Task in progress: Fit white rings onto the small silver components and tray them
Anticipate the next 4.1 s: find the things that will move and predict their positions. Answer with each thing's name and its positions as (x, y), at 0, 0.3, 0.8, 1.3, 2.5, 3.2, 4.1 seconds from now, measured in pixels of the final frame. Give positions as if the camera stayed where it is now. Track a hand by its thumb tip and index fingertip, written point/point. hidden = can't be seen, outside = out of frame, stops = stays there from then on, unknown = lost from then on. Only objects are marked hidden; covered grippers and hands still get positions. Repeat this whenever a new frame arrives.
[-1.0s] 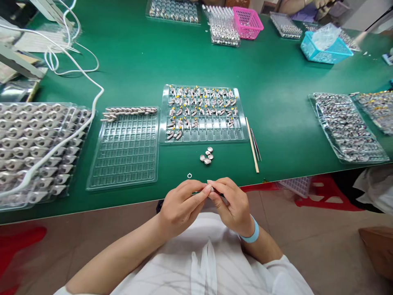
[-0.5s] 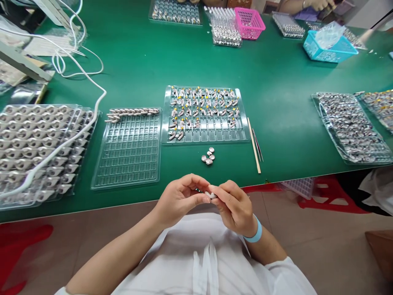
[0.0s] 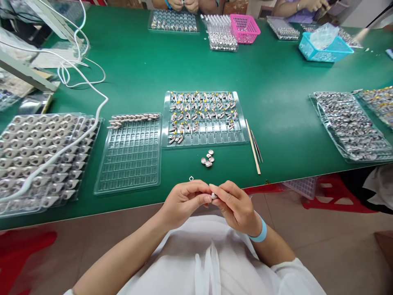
left hand: (212, 197)/(217, 196) (215, 197)/(220, 198) (217, 204)/(219, 185) (218, 203)/(219, 197) (211, 196)/(211, 193) (210, 191)/(218, 189) (207, 194)/(215, 190)
right hand: (218, 202)/(213, 186) (221, 201)/(215, 189) (220, 201)/(214, 189) (221, 205)/(213, 192) (214, 200)/(207, 186) (219, 193)/(212, 182) (219, 194)/(213, 186)

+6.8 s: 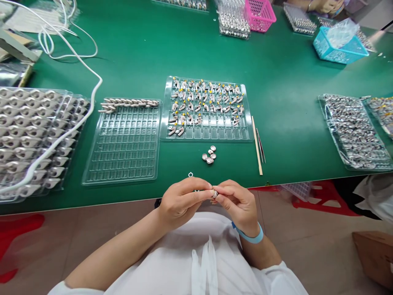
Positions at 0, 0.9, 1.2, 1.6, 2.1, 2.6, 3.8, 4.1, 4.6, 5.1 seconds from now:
left hand: (205, 194)/(217, 196) (205, 197)/(217, 197) (206, 196)/(217, 197) (206, 197)/(216, 197) (206, 197)/(216, 197) (206, 197)/(216, 193) (208, 197)/(224, 191) (212, 196)/(212, 195) (215, 198)/(214, 202) (211, 200)/(213, 194)

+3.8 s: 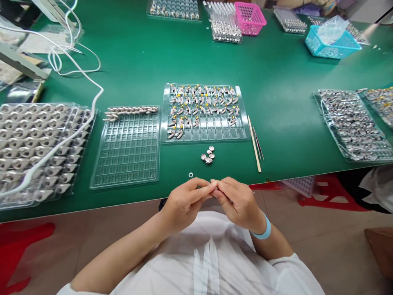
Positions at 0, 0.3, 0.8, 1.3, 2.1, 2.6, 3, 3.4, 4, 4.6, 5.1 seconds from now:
small silver earbud-shaped component: (214, 188) (213, 192) (213, 194) (215, 194) (218, 194) (220, 192) (218, 197) (217, 199) (216, 199) (214, 199) (213, 187)
left hand: (207, 194)/(221, 187) (211, 193)/(211, 192) (214, 195)/(214, 199) (210, 197)/(212, 191) (210, 200)/(222, 197) (210, 198)/(224, 191) (217, 204)/(216, 191) (216, 206)/(217, 193) (214, 206)/(220, 194) (211, 205)/(218, 193) (212, 192)/(216, 177)
right hand: (217, 194)/(209, 186) (217, 198)/(209, 184) (216, 201)/(211, 186) (218, 201)/(213, 187) (219, 200)/(211, 190) (220, 198)/(213, 190) (220, 203)/(214, 196) (220, 206)/(213, 197) (218, 208)/(212, 198) (218, 207)/(209, 199) (220, 194)/(210, 181)

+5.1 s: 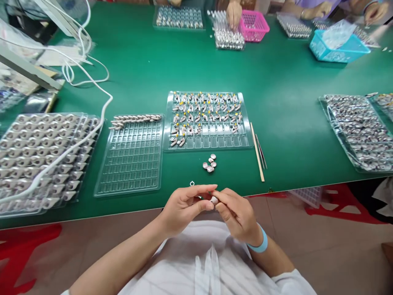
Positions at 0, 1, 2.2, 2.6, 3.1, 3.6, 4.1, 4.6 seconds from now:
small silver earbud-shaped component: (214, 200) (195, 194) (116, 123) (119, 123) (126, 126) stops
left hand: (213, 204)/(217, 188) (198, 192)/(201, 186) (117, 122)/(113, 122) (123, 124)/(119, 129) (128, 126)/(124, 130) (139, 135)/(131, 132) (210, 174)/(211, 162) (213, 161)/(217, 156)
right hand: (220, 207)/(211, 193) (211, 192)/(203, 192) (227, 184)/(219, 184) (226, 185)/(218, 184) (225, 186)/(218, 182) (223, 184)/(217, 182) (221, 164)/(214, 156) (244, 128)/(241, 128)

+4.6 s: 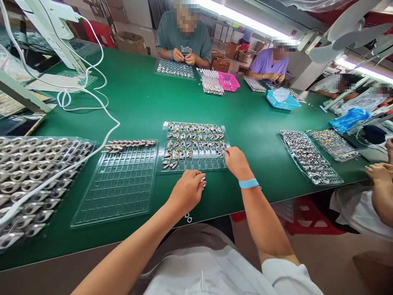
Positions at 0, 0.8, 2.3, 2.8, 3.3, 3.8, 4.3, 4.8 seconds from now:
silver component with yellow tab: (220, 152) (219, 150) (213, 203) (214, 204) (210, 209) (204, 212) (215, 209) (215, 208)
left hand: (203, 181)/(207, 176) (203, 192)/(206, 187) (206, 208)/(208, 202) (208, 206)/(212, 206) (203, 210)/(209, 208) (196, 206)/(199, 208) (190, 187)/(193, 178) (196, 184)/(196, 183)
right hand: (228, 153)/(225, 152) (223, 151)/(222, 150) (215, 207)/(213, 207) (215, 203)/(213, 206) (210, 205)/(209, 210) (204, 211)/(204, 217) (215, 203)/(215, 211) (217, 203)/(216, 211)

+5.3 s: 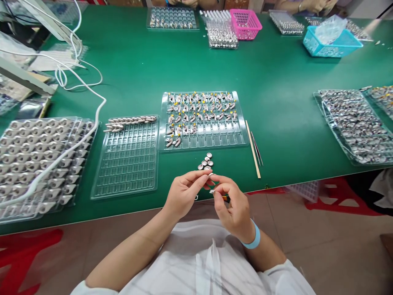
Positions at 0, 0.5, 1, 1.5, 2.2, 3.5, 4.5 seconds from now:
round silver cap: (209, 175) (210, 186) (211, 187) (212, 186) (212, 186) (205, 185) (206, 190)
left hand: (210, 177)/(213, 172) (209, 190)/(215, 183) (212, 192)/(215, 185) (211, 190)/(216, 184) (212, 190)/(213, 184) (207, 187)/(209, 182) (208, 192)/(210, 190)
right hand: (217, 196)/(213, 195) (217, 202)/(211, 202) (224, 187)/(222, 193) (219, 187)/(220, 193) (219, 187)/(219, 193) (210, 196)/(210, 186) (212, 197)/(213, 193)

